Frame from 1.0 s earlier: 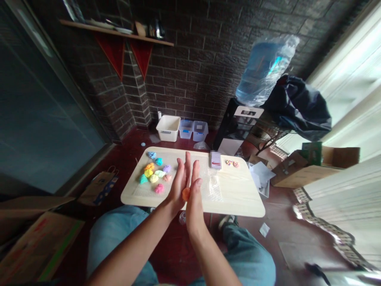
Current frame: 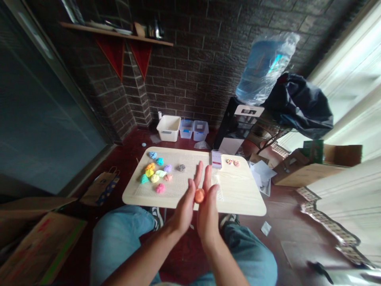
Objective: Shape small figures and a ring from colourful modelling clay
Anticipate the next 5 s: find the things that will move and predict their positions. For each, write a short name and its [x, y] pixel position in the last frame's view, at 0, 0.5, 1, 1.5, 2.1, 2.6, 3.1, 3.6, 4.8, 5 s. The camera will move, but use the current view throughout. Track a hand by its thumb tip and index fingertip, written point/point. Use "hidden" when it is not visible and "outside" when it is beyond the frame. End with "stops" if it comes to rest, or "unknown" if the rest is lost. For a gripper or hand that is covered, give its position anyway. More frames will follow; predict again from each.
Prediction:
orange modelling clay: [199, 195] [204, 196] [191, 187] [202, 187] [199, 191] [192, 197] [197, 188] [200, 189] [199, 185] [194, 187]
left hand: [191, 178]/[200, 164] [189, 172]/[206, 161] [184, 163]/[200, 153] [186, 160]/[198, 155] [184, 163]/[197, 157] [187, 170]/[201, 162] [205, 186]/[209, 177] [191, 165]/[201, 158] [192, 159]/[204, 149] [192, 161]/[204, 152]
right hand: [214, 186]/[210, 169] [218, 187]/[210, 167] [215, 174]/[202, 160] [211, 172]/[205, 158] [212, 173]/[205, 160] [215, 178]/[208, 164] [235, 161]/[222, 150] [210, 166]/[206, 155] [208, 162]/[205, 153] [209, 160]/[207, 151]

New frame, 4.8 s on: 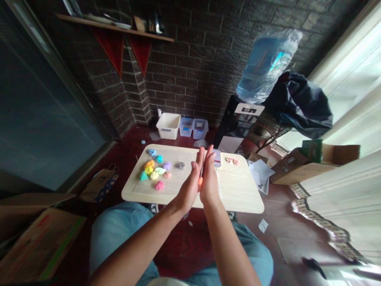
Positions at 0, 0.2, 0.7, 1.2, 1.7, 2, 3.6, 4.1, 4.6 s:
orange modelling clay: [200, 182] [194, 184] [188, 184] [191, 177] [190, 179] [191, 185] [190, 183] [190, 183] [190, 177]
left hand: [194, 156]/[206, 146] [194, 158]/[205, 150] [179, 155]/[185, 174] [179, 160]/[186, 155] [192, 162]/[206, 173] [189, 162]/[198, 155] [186, 161]/[197, 155] [185, 158]/[199, 152] [189, 151]/[203, 146]
right hand: [209, 159]/[206, 150] [210, 158]/[208, 149] [212, 166]/[209, 157] [201, 183]/[200, 177] [211, 164]/[206, 159] [205, 165]/[198, 153] unknown

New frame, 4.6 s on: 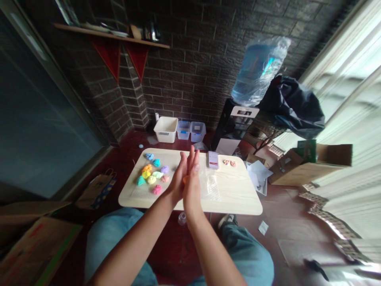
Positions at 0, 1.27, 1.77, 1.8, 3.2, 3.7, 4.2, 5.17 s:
orange modelling clay: [185, 180] [188, 181] [200, 177] [201, 176] [198, 176] [192, 186] [184, 192] [182, 185]
right hand: [200, 162]/[202, 150] [206, 167]/[200, 158] [211, 158]/[205, 148] [211, 156]/[205, 147] [211, 151]/[207, 143] [208, 160]/[205, 151] [200, 170]/[198, 158] unknown

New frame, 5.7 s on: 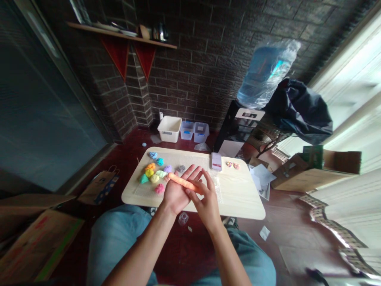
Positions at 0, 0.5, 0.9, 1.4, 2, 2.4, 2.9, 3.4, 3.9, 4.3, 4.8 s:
orange modelling clay: [185, 184] [196, 182] [196, 180] [198, 181] [197, 181] [197, 184] [193, 188] [196, 190] [202, 190] [202, 189] [200, 182]
left hand: [181, 170]/[194, 166] [186, 176]/[186, 167] [181, 176]/[180, 168] [178, 177]/[178, 169] [177, 179]/[180, 166] [181, 182]/[183, 168] [195, 192]/[193, 182] [196, 196]/[194, 176] [200, 188]/[203, 188] [196, 185]/[198, 186] [197, 181]/[195, 182]
right hand: [189, 190]/[190, 181] [199, 190]/[200, 184] [208, 189]/[210, 181] [212, 190]/[214, 183] [216, 189]/[214, 185] [212, 193]/[215, 185] [202, 198]/[207, 185] [203, 196]/[204, 191] [198, 193]/[199, 188] [196, 190]/[199, 198] [202, 183]/[200, 183]

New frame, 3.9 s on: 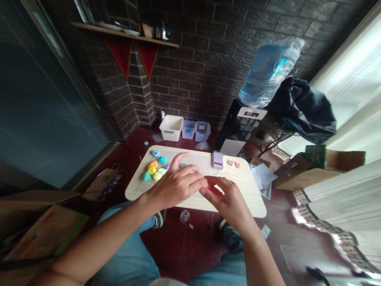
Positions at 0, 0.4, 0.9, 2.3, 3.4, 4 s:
orange modelling clay: [205, 186] [205, 185] [202, 179] [204, 181] [220, 178] [218, 184]
left hand: [203, 184]/[206, 183] [199, 181]/[201, 182] [200, 178]/[198, 178] [201, 180]/[200, 182] [196, 179]/[195, 178] [190, 177]/[187, 174]
right hand: [201, 188]/[202, 184] [199, 186]/[201, 194] [205, 179]/[202, 180] [206, 184]/[203, 181] [225, 172]/[218, 169] [224, 178]/[218, 177]

